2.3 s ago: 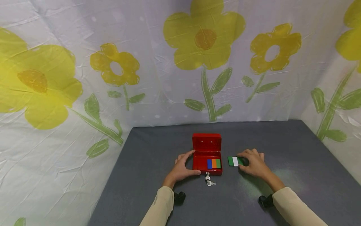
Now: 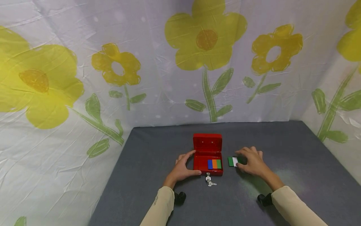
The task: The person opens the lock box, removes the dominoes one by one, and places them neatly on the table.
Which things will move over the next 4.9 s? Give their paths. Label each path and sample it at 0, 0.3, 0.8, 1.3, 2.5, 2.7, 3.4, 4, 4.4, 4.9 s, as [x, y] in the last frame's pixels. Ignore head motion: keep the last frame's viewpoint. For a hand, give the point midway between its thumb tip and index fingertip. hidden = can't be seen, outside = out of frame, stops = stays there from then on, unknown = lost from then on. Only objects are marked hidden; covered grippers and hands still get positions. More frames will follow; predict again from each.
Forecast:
right hand: [232, 158] [230, 157] [223, 156] [217, 156] [207, 162] stops

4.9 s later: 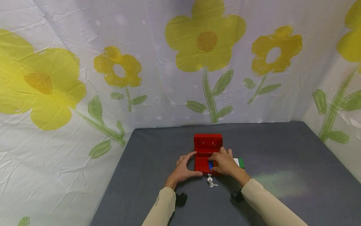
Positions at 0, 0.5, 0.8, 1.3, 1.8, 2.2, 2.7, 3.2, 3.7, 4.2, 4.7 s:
blue domino: [211, 165] [211, 165] [212, 163] [214, 159] [219, 158] [226, 157] [233, 158] [239, 160] [244, 161] stops
right hand: [206, 165] [206, 164] [206, 162] [209, 159] [213, 158] [220, 156] [227, 157] [233, 158] [238, 159] [240, 161] [240, 162]

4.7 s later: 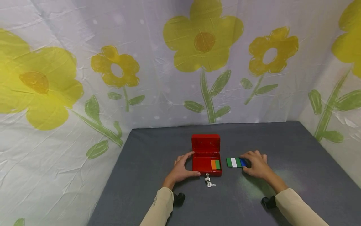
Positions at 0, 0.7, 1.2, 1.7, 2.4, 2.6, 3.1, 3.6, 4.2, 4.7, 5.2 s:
orange domino: [213, 164] [213, 164] [213, 164] [213, 164] [213, 164] [213, 164] [213, 165] [213, 164] [213, 163] [215, 161] [219, 158]
right hand: [238, 161] [234, 156] [220, 157] [209, 163] [208, 164] [208, 164] [208, 165] [208, 164] [207, 162] [208, 160] [213, 157]

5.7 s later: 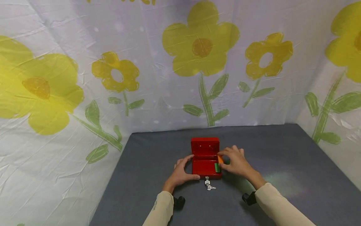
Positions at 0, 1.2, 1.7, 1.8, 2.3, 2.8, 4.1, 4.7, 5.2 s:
orange domino: [221, 160] [232, 163] [238, 164] [238, 164] [243, 164] [246, 164] stops
right hand: [214, 159] [226, 162] [232, 162] [233, 163] [236, 163] [239, 163] [241, 165] [238, 163] [232, 163]

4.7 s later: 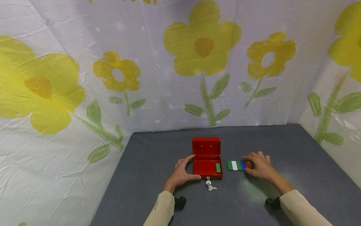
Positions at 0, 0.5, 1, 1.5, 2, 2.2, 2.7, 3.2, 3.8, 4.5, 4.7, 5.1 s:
right hand: [239, 163] [234, 163] [226, 163] [219, 163] [212, 166] [212, 167] [213, 169] [211, 169] [210, 167] [209, 166] stops

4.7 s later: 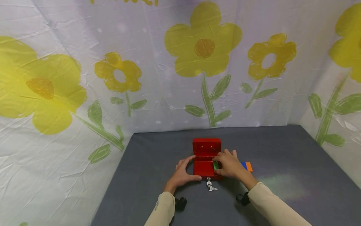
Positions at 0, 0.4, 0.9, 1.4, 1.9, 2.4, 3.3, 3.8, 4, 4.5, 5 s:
green domino: [216, 166] [217, 165] [219, 163] [223, 162] [229, 163] [234, 164] [244, 164] [249, 165] [251, 165] [255, 166] [254, 166]
right hand: [210, 166] [211, 165] [213, 163] [216, 162] [222, 162] [227, 163] [237, 163] [242, 164] [244, 164] [248, 165] [247, 166]

